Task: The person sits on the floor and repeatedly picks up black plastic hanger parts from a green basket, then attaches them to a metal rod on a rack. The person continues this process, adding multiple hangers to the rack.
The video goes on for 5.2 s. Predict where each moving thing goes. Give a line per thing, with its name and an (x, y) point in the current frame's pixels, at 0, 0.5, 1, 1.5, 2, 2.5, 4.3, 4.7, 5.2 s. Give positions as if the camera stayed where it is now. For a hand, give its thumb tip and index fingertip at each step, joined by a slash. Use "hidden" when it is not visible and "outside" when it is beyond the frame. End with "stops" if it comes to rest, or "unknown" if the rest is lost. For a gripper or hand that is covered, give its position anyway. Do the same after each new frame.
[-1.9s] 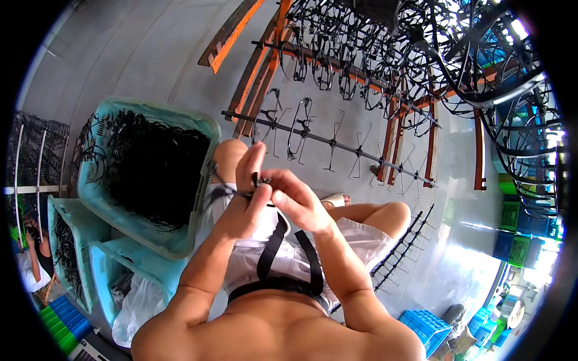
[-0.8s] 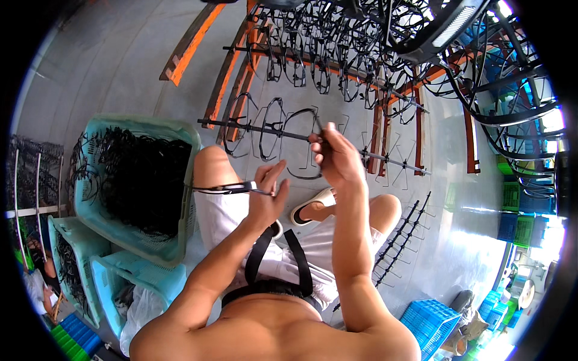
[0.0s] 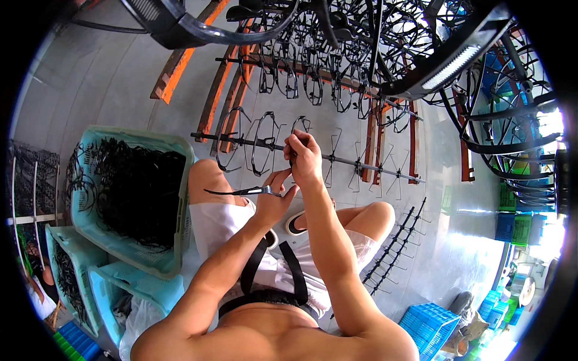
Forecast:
black plastic glasses frame: (250, 190) (245, 185) (246, 171) (251, 164) (267, 223) (323, 153) (331, 159) stops
left hand: (294, 185)/(291, 170) (292, 185)/(289, 182) (294, 182)/(292, 178) (293, 182)/(290, 178) (270, 230)/(289, 193) (322, 190)/(317, 171) (275, 191)/(272, 179) (160, 180)/(157, 180) (211, 238)/(218, 228)
right hand: (293, 136)/(293, 134) (296, 137)/(296, 135) (298, 145)/(296, 144) (298, 145)/(293, 143) (307, 226)/(291, 220) (332, 140)/(330, 140) (341, 156)/(350, 147) (269, 205)/(269, 196) (210, 225)/(205, 227)

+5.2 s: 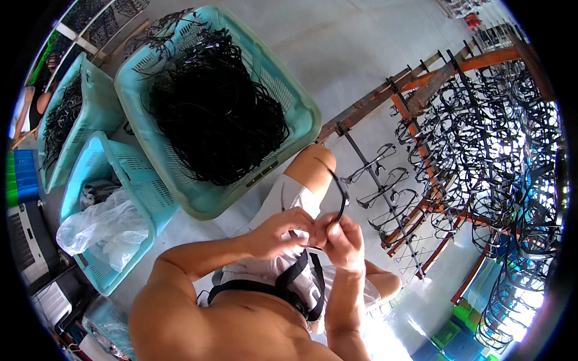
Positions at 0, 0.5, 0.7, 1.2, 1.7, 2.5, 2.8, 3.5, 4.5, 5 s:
black plastic glasses frame: (338, 206) (367, 256) (443, 304) (419, 246) (412, 238) stops
black plastic glasses frame: hidden hidden hidden hidden (318, 215) (364, 243) (367, 237) stops
left hand: (308, 233)/(318, 227) (318, 175)/(318, 198) (254, 145)/(258, 140) (250, 135)/(251, 132) (304, 252)/(319, 230) (388, 250)/(389, 246) (386, 250)/(386, 246) (384, 251)/(389, 243) (384, 251)/(389, 241) (388, 249)/(391, 244)
right hand: (331, 228)/(318, 223) (369, 296)/(362, 283) (434, 313)/(437, 302) (429, 247)/(427, 238) (420, 234)/(417, 227) (418, 236)/(414, 228) stops

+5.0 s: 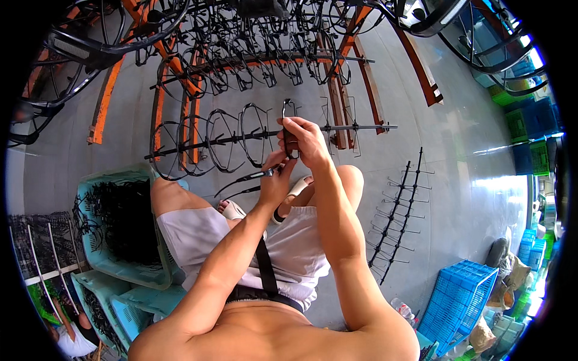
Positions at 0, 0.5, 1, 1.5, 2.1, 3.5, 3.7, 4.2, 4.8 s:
black plastic glasses frame: (255, 176) (249, 192) (301, 203) (358, 173) (318, 118) (316, 122) (318, 122) (317, 123) (319, 127)
left hand: (293, 161)/(291, 155) (280, 169)/(282, 159) (251, 184)/(276, 193) (307, 191)/(317, 200) (323, 162)/(318, 141) (324, 164)/(316, 148) (325, 164)/(319, 148) (323, 161)/(320, 149) (330, 158)/(326, 157)
right hand: (287, 119)/(280, 123) (296, 119)/(300, 113) (340, 198)/(327, 187) (378, 175)/(364, 160) (326, 117)/(326, 113) (319, 116)/(321, 114) (322, 117)/(324, 116) (320, 121)/(323, 119) (325, 125)/(327, 124)

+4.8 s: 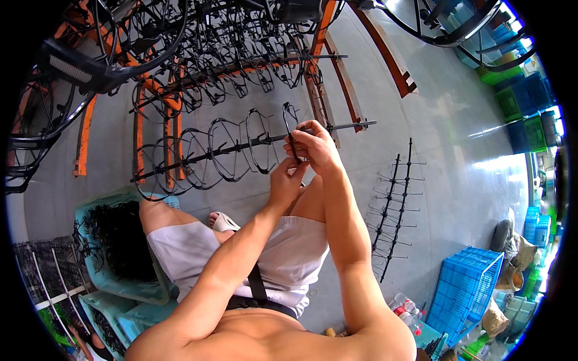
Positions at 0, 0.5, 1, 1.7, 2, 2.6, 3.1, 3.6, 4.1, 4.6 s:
black plastic glasses frame: hidden hidden hidden (126, 226) (112, 228) (148, 165) (349, 124) (321, 128) stops
black plastic glasses frame: hidden hidden hidden hidden hidden hidden (131, 253) (253, 208) (267, 163) (265, 162)
left hand: (306, 164)/(303, 163) (304, 182)/(298, 172) (149, 231)/(146, 230) (125, 227)/(130, 224) (117, 243)/(120, 237) (173, 228)/(170, 225) (127, 248)/(125, 234) (291, 196)/(277, 174) (304, 162)/(298, 166) (304, 162)/(297, 166)
right hand: (295, 131)/(299, 129) (300, 128)/(298, 126) (285, 153)/(300, 137) (129, 226)/(128, 217) (119, 229)/(123, 229) (169, 225)/(185, 218) (361, 117)/(356, 121) (322, 122)/(320, 126) (318, 121)/(316, 126) (318, 117)/(318, 123)

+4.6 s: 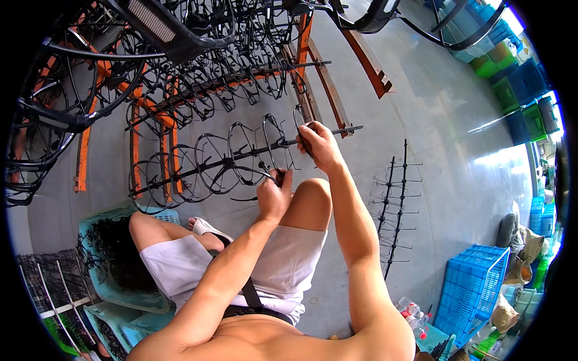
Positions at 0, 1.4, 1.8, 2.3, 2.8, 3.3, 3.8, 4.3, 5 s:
black plastic glasses frame: (253, 173) (252, 163) (254, 167) (231, 264) (288, 254) (369, 132) (336, 130) (335, 131) (339, 139)
left hand: (290, 171)/(285, 176) (288, 162)/(281, 167) (289, 169)/(283, 173) (259, 270)/(260, 274) (246, 173)/(243, 160) (266, 185)/(267, 179) (269, 183)/(266, 177) (301, 175)/(297, 174) (298, 166)/(296, 163)
right hand: (302, 126)/(302, 132) (304, 134)/(304, 140) (304, 125)/(303, 135) (313, 187)/(322, 172) (347, 199)/(332, 203) (371, 131)/(362, 128) (333, 120)/(324, 122) (335, 125)/(322, 126) (325, 157)/(326, 142)

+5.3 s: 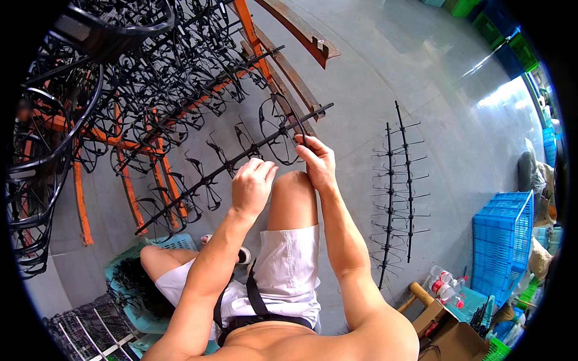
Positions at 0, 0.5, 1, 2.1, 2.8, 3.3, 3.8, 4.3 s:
bunch of black plastic frames: hidden hidden hidden (141, 286) (144, 288) (136, 286) (140, 295) (164, 284)
left hand: (275, 170)/(272, 167) (246, 214)/(239, 198) (173, 270)/(170, 269) (140, 284)/(141, 283) (159, 294)/(152, 295) (146, 298)/(148, 290) (134, 303)/(133, 271) (167, 274)/(165, 257)
right hand: (298, 148)/(298, 136) (311, 129)/(312, 118) (334, 96)/(349, 90) (146, 293)/(137, 278) (149, 298)/(150, 290) (140, 292)/(140, 290) (145, 287)/(149, 289) (193, 274)/(197, 265)

